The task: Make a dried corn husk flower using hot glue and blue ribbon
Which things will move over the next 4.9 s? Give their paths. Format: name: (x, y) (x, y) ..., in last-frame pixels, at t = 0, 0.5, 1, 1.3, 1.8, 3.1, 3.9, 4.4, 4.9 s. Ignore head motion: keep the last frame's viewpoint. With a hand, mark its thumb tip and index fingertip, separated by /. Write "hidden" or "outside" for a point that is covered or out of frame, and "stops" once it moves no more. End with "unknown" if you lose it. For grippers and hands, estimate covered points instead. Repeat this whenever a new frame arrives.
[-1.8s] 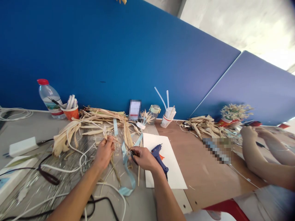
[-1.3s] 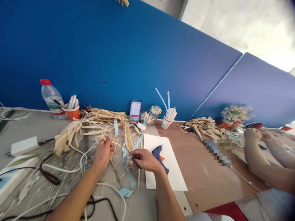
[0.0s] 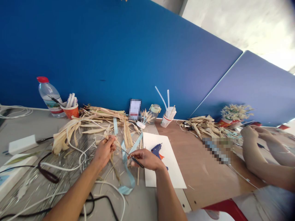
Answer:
black-handled scissors: (132, 158) (133, 160) (132, 160) (134, 152) (129, 152) hidden (135, 152) stops
small corn husk flower: (110, 138) (110, 138) (110, 137) (109, 135) (115, 138) (124, 146) (124, 146) (123, 144) (126, 145)
left hand: (116, 136)/(115, 140) (116, 136)/(115, 141) (116, 136)/(113, 140) (113, 134)/(111, 136) (120, 139)/(118, 138) (129, 148)/(125, 149) (126, 150)/(122, 151) (126, 145)/(122, 148) (131, 149)/(126, 151)
right hand: (130, 164)/(128, 163) (130, 165)/(127, 164) (132, 164)/(128, 163) (132, 156)/(131, 151) (130, 149)/(132, 142) (129, 148)/(128, 151) (135, 144)/(134, 146) (136, 141)/(136, 144) (128, 145)/(127, 147)

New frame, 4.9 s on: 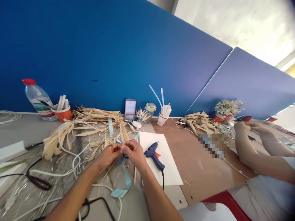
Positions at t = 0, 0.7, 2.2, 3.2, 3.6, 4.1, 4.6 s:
small corn husk flower: (121, 146) (117, 148) (127, 151) (125, 149) (125, 150) (124, 153) (120, 148)
left hand: (126, 150)/(122, 152) (121, 150)/(119, 156) (124, 153)/(122, 154) (123, 150)/(122, 148) (123, 151)/(121, 150) (122, 153)/(120, 153) (119, 150)/(116, 151)
right hand: (124, 146)/(123, 147) (124, 155)/(124, 158) (129, 142)/(131, 146) (127, 143)/(130, 147) (128, 143)/(130, 148) (131, 143)/(133, 148) (134, 139)/(135, 143)

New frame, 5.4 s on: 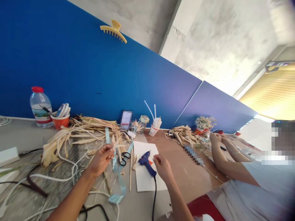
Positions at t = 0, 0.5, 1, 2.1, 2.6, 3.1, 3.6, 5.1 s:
blue hot glue gun: (146, 161) (148, 158) (145, 150) (134, 150) stops
left hand: (114, 149)/(112, 149) (112, 149)/(109, 150) (112, 150)/(106, 152) (114, 152)/(109, 153) (114, 151)/(110, 151) (114, 150)/(109, 150) stops
right hand: (153, 159)/(152, 159) (150, 164)/(151, 162) (149, 159)/(139, 153) (140, 153)/(129, 157) (139, 153)/(130, 159) (137, 154)/(130, 161) (136, 155)/(130, 162) (137, 156)/(130, 159)

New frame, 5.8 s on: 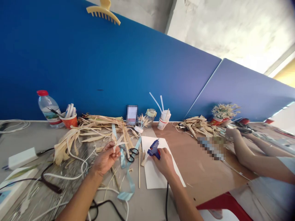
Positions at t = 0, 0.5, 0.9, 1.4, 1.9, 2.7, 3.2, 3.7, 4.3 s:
small corn husk flower: (117, 145) (118, 147) (120, 147) (123, 144) (120, 145) (120, 144) (121, 145) (125, 146) (126, 148)
left hand: (117, 148)/(113, 148) (119, 150)/(114, 150) (120, 148)/(116, 147) (122, 147)/(120, 146) (120, 146)/(119, 146) (119, 145)/(119, 147) (120, 145)/(120, 148) (123, 147)/(123, 151) (127, 150)/(125, 153)
right hand: (154, 155)/(155, 152) (140, 151)/(136, 148) (123, 152)/(116, 152) (124, 152)/(117, 147) (122, 153)/(119, 146) (125, 152)/(121, 148) (126, 151)/(121, 146) (126, 148)/(123, 149) (125, 150)/(126, 149)

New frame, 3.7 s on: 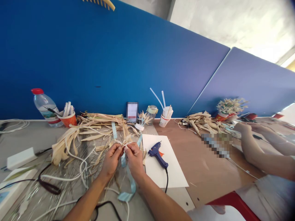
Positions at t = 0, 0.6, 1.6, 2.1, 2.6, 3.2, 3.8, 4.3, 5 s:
black-handled scissors: (133, 152) (133, 152) (133, 152) (133, 152) (133, 152) (130, 153) (133, 151) (127, 157) (127, 157)
small corn husk flower: (124, 145) (125, 148) (127, 150) (125, 146) (116, 139) stops
left hand: (122, 147)/(122, 150) (126, 150)/(125, 152) (126, 151)/(125, 154) (124, 149)/(124, 152) (117, 143)/(115, 143) stops
right hand: (125, 147)/(122, 148) (124, 150)/(125, 148) (125, 153)/(128, 149) (127, 150)/(126, 144) (132, 147)/(129, 143) (126, 154)/(128, 149) (137, 145)/(134, 143) (137, 146)/(134, 143) (144, 138)/(142, 135)

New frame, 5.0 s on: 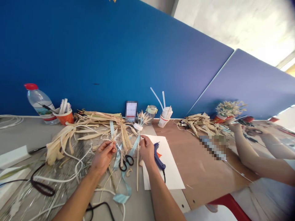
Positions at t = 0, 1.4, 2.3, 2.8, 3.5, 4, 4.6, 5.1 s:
small corn husk flower: (114, 138) (124, 149) (124, 151) (124, 152) (124, 150) (124, 147) stops
left hand: (114, 144)/(112, 144) (123, 152)/(120, 156) (124, 153)/(120, 156) (124, 155)/(123, 157) (125, 153)/(123, 155) (123, 150)/(123, 151) stops
right hand: (142, 139)/(140, 136) (124, 151)/(124, 153) (122, 154)/(124, 154) (122, 155)/(124, 155) (124, 150)/(125, 150) (124, 149)/(126, 147) (123, 150)/(125, 149) (122, 151)/(126, 150)

